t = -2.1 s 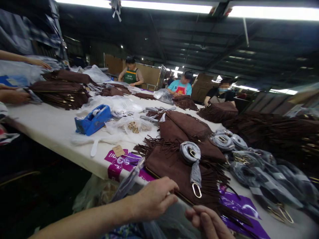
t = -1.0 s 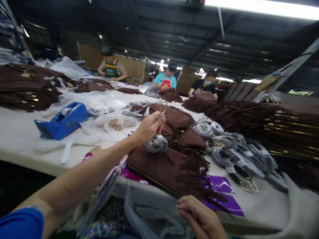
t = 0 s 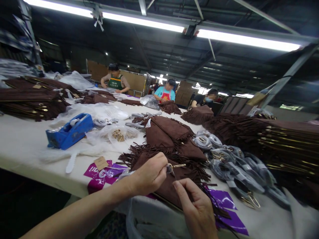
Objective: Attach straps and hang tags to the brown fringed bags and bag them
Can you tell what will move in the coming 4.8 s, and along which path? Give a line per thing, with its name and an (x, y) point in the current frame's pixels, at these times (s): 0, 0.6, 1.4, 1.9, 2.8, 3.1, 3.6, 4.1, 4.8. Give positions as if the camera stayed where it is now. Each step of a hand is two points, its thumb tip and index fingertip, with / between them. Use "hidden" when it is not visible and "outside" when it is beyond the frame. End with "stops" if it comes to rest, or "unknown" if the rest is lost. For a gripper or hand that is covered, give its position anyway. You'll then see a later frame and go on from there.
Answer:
brown fringed bag: (168, 183) (168, 183) (180, 191) (172, 179) (174, 178) stops
plastic-wrapped strap with gold clasps: (169, 169) (178, 176) hidden hidden (139, 207) (139, 209) (139, 208) (140, 210) (141, 213)
left hand: (167, 167)/(166, 174) (172, 179)/(181, 182) (178, 204)/(187, 185) (159, 164)/(157, 168) (143, 162)/(146, 166) (143, 169)/(146, 170) (147, 171)/(147, 171) (144, 169)/(148, 171) (147, 171)/(149, 173)
right hand: (176, 182)/(177, 196) (174, 180)/(170, 184) unknown

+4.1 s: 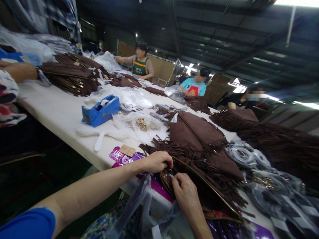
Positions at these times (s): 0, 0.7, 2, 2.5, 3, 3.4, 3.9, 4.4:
plastic-wrapped strap with gold clasps: (162, 212) (162, 215) (154, 213) (168, 201) (151, 201) (154, 213) (157, 213) (157, 216)
left hand: (165, 166)/(170, 170) (169, 170)/(170, 172) (180, 185)/(179, 185) (177, 190)/(179, 192) (156, 176)/(155, 178) (182, 184)/(177, 181) (177, 180)/(178, 181) (177, 180)/(179, 182)
right hand: (174, 176)/(175, 186) (173, 174)/(171, 182) (208, 170)/(195, 164) (184, 177)/(178, 175) (184, 181)/(180, 179) (183, 184)/(179, 185) (182, 184)/(178, 183) (180, 183)/(176, 183)

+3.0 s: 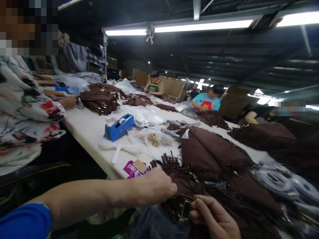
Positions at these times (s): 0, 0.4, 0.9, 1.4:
plastic-wrapped strap with gold clasps: (162, 219) (165, 231) (169, 234) (169, 238)
left hand: (168, 192)/(166, 195) (194, 202)/(189, 200) (189, 199)/(190, 200) (189, 199)/(191, 202)

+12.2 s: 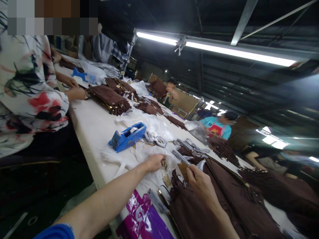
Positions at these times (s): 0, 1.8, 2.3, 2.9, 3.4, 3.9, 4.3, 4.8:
brown fringed bag: (194, 212) outside stops
left hand: (161, 165)/(168, 164) outside outside outside outside outside outside outside

